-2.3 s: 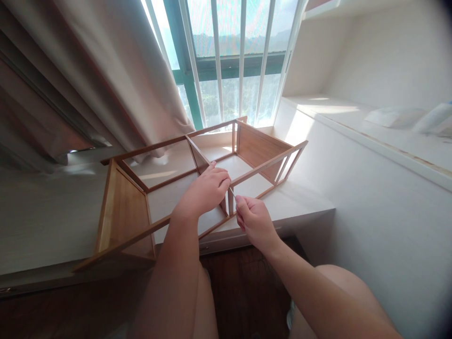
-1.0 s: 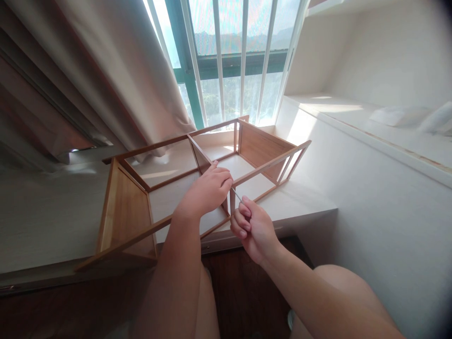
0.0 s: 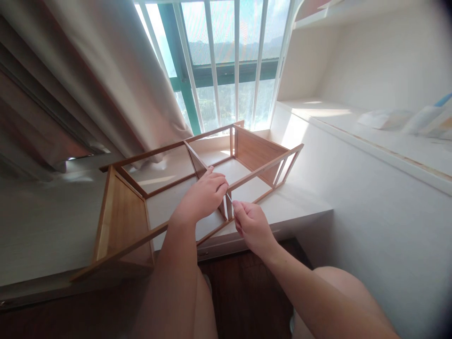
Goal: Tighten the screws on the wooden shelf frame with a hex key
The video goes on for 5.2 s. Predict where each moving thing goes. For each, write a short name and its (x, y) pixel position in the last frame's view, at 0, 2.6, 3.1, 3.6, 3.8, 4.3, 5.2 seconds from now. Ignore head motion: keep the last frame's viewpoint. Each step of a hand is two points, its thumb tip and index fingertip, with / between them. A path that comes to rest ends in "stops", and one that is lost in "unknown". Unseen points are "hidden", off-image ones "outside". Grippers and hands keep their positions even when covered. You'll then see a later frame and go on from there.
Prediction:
small metal hex key: (231, 200) hidden hidden (266, 329) (253, 289) (233, 201) (231, 198)

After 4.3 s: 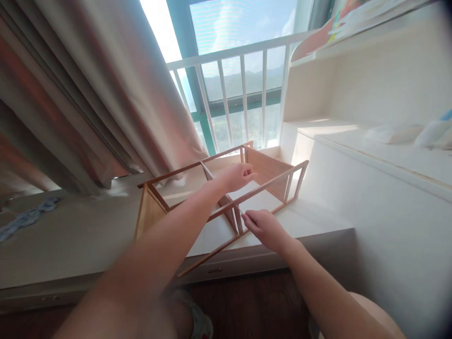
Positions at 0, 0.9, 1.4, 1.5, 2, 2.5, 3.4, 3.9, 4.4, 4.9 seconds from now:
left hand: (257, 177)/(251, 181) (269, 191)/(273, 189) (268, 192)/(271, 199) (268, 192)/(270, 200) (268, 192)/(270, 201) stops

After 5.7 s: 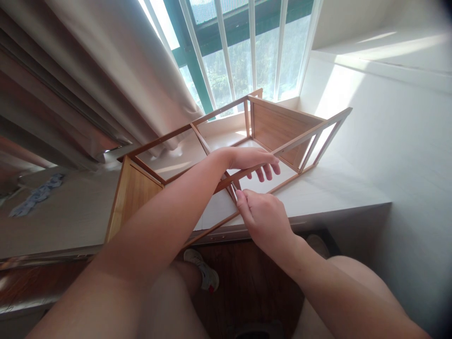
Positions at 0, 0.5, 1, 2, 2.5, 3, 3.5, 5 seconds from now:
right hand: (240, 193)/(246, 211) (241, 189)/(251, 215) (241, 193)/(251, 216) (242, 192)/(253, 214) (241, 191)/(254, 219) (243, 194)/(256, 222) (240, 192)/(252, 217) (244, 183)/(251, 209)

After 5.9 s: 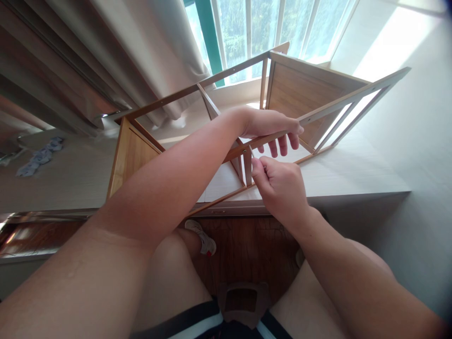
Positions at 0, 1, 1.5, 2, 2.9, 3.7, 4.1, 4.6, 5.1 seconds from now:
small metal hex key: (252, 154) (259, 155) (253, 159) (252, 152) (244, 152) (244, 154) stops
left hand: (305, 135)/(297, 152) (273, 138)/(278, 130) (240, 155)/(250, 148) (240, 145)/(246, 144) (237, 146)/(245, 142) stops
right hand: (255, 162)/(267, 184) (261, 163)/(275, 184) (255, 165)/(269, 186) (254, 162)/(272, 179) (247, 161)/(264, 177) (247, 163)/(264, 179) (246, 164)/(261, 180) (244, 160)/(256, 183) (245, 161)/(251, 190)

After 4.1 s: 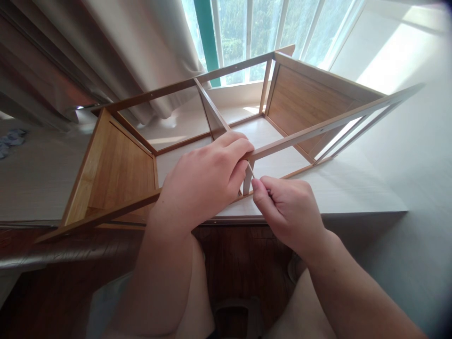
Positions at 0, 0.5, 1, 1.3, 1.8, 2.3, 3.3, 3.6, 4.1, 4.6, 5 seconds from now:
right hand: (255, 185)/(274, 209) (253, 182)/(268, 212) (255, 185)/(263, 222) (254, 182)/(267, 213) (254, 185)/(270, 208) (255, 179)/(267, 212) (261, 176)/(270, 214) (256, 178)/(266, 212) (253, 183)/(268, 208) (261, 174)/(271, 211) (258, 180)/(264, 217)

